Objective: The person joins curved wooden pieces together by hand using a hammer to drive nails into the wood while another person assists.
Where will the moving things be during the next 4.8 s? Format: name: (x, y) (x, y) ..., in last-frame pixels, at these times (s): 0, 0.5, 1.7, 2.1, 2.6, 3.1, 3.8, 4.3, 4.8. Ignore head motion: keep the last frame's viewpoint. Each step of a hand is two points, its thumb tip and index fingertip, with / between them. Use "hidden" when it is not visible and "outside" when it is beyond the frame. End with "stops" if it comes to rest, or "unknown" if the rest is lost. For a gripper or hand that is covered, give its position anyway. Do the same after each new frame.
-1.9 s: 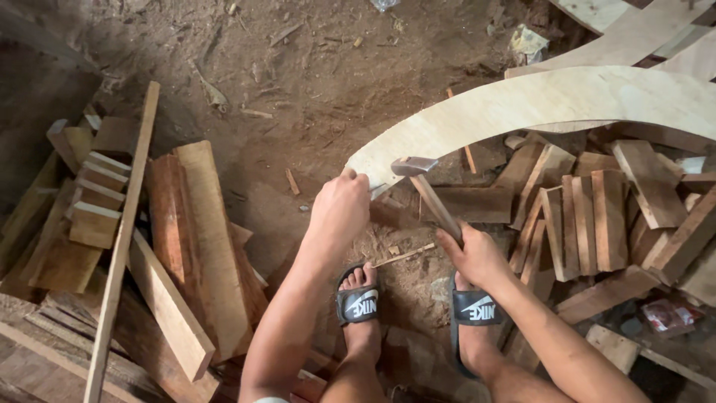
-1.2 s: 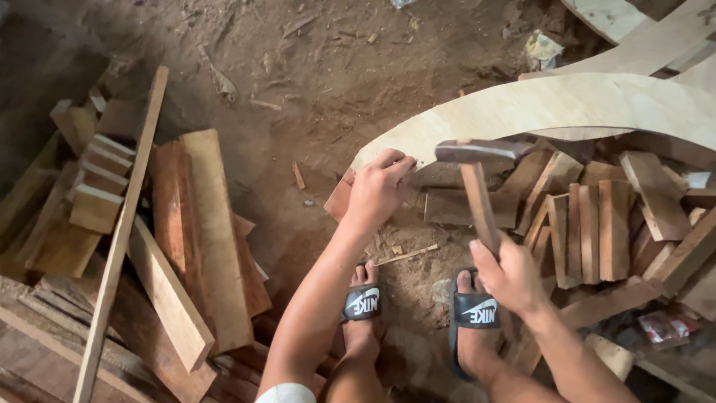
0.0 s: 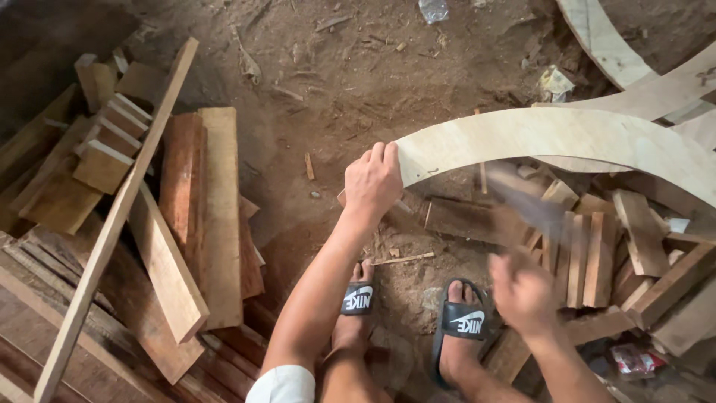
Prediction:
hammer with wooden handle: (520, 218) (491, 204) (473, 190) (501, 258) (501, 288) stops
pale curved plywood arch with end blocks: (559, 132) (561, 131) (623, 131) (642, 112) (635, 108) (633, 106) (605, 57) (494, 10) (463, 27)
reddish-brown wooden block: (601, 260) (601, 260) (601, 260) (601, 260) (618, 223) (598, 204) (644, 126) (512, 97) (486, 128)
left hand: (392, 162)/(391, 150) (390, 161)/(391, 153) (395, 152)/(395, 146) (403, 141)/(398, 125) (425, 187)/(386, 134) (435, 176)/(404, 135) (357, 198)/(329, 169) (281, 225)/(239, 208) (296, 219)/(253, 204)
right hand: (501, 269)/(502, 277) (489, 255)/(496, 256) (476, 232)/(488, 236) (492, 281)/(499, 298) (595, 222)/(632, 219) (574, 215)/(582, 188) (657, 104)/(670, 73) (520, 78)/(533, 37) (486, 117)/(495, 88)

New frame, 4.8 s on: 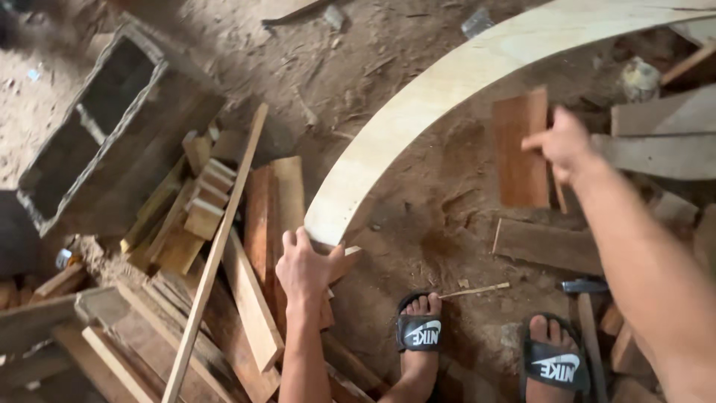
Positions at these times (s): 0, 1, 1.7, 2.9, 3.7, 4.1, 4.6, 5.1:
pale curved plywood arch with end blocks: (481, 62) (449, 78) (442, 81) (442, 91) (436, 100) (426, 106) (427, 109) (421, 113)
reddish-brown wooden block: (521, 148) (400, 169) (390, 169) (397, 161) (398, 166) (395, 168) (401, 170) (400, 171)
left hand: (342, 247)/(306, 235) (339, 248)/(292, 232) (404, 191)/(375, 178) (393, 170)/(393, 168) (393, 172)/(396, 173) (393, 172)/(394, 168) (404, 170)/(404, 164) (403, 169)/(405, 165)
right hand: (525, 139)/(531, 110) (409, 148)/(392, 136) (397, 139)/(388, 132) (396, 141)/(400, 126) (396, 142)/(399, 134) (396, 143)/(399, 137) (400, 141)/(400, 140) (399, 141)/(403, 143)

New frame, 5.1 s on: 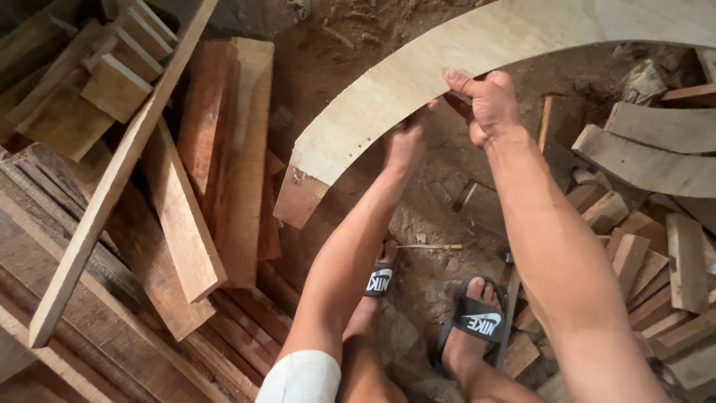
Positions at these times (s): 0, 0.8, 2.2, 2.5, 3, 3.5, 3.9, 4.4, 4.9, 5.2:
hammer with wooden handle: (510, 305) (510, 305) hidden hidden (543, 326) (544, 318) (595, 244) (541, 146) (524, 145) (519, 141)
pale curved plywood arch with end blocks: (487, 39) (502, 34) (554, 19) (550, 26) (574, 23) (599, 13) (614, 12) (600, 12) (598, 9) (591, 12)
reddish-brown wooden block: (431, 109) (469, 94) (493, 85) (492, 87) hidden hidden hidden hidden hidden hidden
left hand: (432, 107)/(432, 102) (395, 259)/(404, 255) (480, 76)/(480, 65) (470, 82)/(473, 70) (468, 88)/(469, 78) (474, 84)/(475, 76) (468, 92)/(481, 83) (461, 93)/(480, 81) (458, 91)/(474, 83) (448, 74)/(455, 69)
right hand: (451, 69)/(450, 73) (454, 71)/(459, 83) (471, 77)/(474, 80) (474, 73)/(478, 82) (538, 273)/(565, 262) (523, 361)/(533, 347) (555, 334)/(564, 320) (544, 253)/(555, 218) (533, 231)/(548, 221) (532, 225)/(548, 224)

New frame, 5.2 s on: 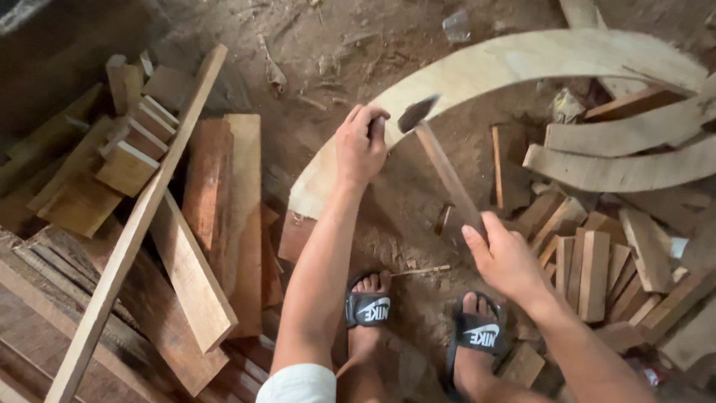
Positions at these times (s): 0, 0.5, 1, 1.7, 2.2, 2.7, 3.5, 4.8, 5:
hammer with wooden handle: (441, 162) (461, 160) (433, 152) (426, 156) (421, 158) (420, 158) (429, 153) (408, 109) (412, 112)
pale curved plywood arch with end blocks: (475, 67) (471, 73) (480, 61) (482, 58) (468, 62) (467, 60) (456, 55) (467, 54) (469, 59)
left hand: (382, 121)/(387, 116) (374, 119)/(377, 113) (385, 121)/(385, 112) (407, 170)/(383, 165) (368, 138)/(374, 146) (383, 142)/(377, 142) (383, 130)/(370, 125) (367, 137)/(378, 143) (366, 132)/(375, 138)
right hand: (469, 227)/(483, 225) (474, 233)/(484, 223) (449, 208)/(464, 208) (435, 210)/(449, 207) (432, 212)/(448, 202) (432, 211)/(449, 200) (441, 206)/(454, 203) (426, 161)/(442, 156) (427, 161)/(441, 157)

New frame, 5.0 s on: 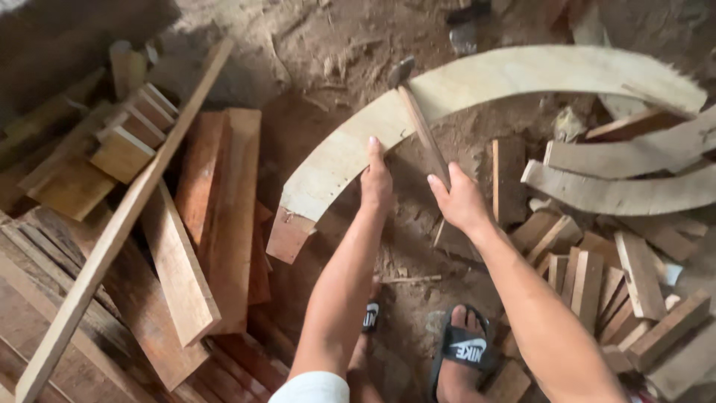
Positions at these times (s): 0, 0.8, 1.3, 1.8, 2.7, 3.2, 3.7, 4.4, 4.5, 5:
hammer with wooden handle: (421, 123) (448, 176) (475, 162) (535, 167) (443, 166) (447, 161) (447, 160) (408, 213) (416, 213) (401, 209)
pale curved plywood arch with end blocks: (481, 76) (474, 74) (480, 79) (477, 78) (476, 79) (469, 79) (509, 69) (488, 84) (490, 80) (482, 72)
left hand: (373, 139)/(380, 146) (379, 140)/(387, 151) (380, 144)/(382, 144) (381, 144)/(386, 149) (381, 141)/(384, 141) (377, 146)/(383, 150) (400, 145)/(394, 141) (360, 158)/(385, 163) (358, 154)/(382, 162) (355, 153)/(376, 156)
right hand: (431, 174)/(445, 171) (479, 237)/(491, 231) (482, 238)/(492, 228) (489, 237)/(492, 235) (463, 225)/(475, 229) (459, 220)/(470, 225) (452, 214)/(464, 225) (412, 258)/(415, 269) (408, 258)/(409, 269) (397, 260)/(399, 276)

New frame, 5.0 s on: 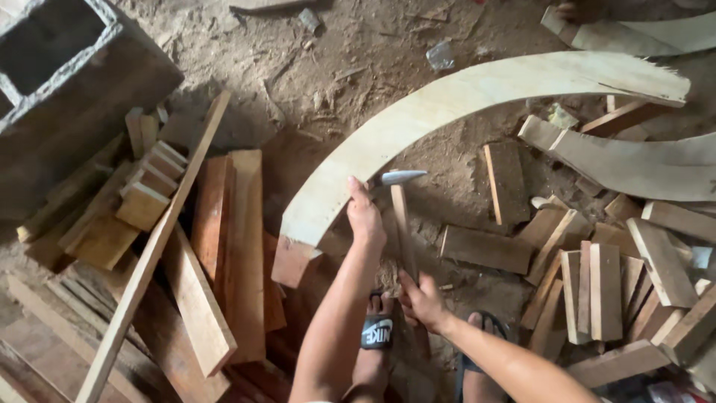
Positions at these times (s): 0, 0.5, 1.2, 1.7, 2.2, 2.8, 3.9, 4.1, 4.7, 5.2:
hammer with wooden handle: (403, 227) (403, 235) (407, 227) (441, 190) (421, 190) (436, 209) (367, 237) (357, 235) (409, 180) (409, 186)
pale curved plywood arch with end blocks: (453, 94) (454, 107) (452, 100) (461, 95) (459, 98) (458, 91) (450, 86) (439, 90) (462, 84) (451, 97)
left hand: (351, 182)/(373, 182) (355, 182)/(373, 188) (353, 179)/(373, 186) (372, 180)/(372, 179) (362, 216)/(366, 215) (368, 176)/(334, 143) (364, 171)/(334, 143) (362, 171)/(332, 143) (363, 172)/(332, 143) (357, 296)/(360, 308)
right hand: (405, 277)/(409, 293) (401, 281)/(406, 300) (401, 273)/(404, 284) (432, 236)/(435, 253) (428, 234)/(441, 241) (407, 253)/(400, 274) (339, 267)/(330, 293) (335, 264)/(330, 291) (411, 233)/(412, 244) (409, 234)/(421, 247)

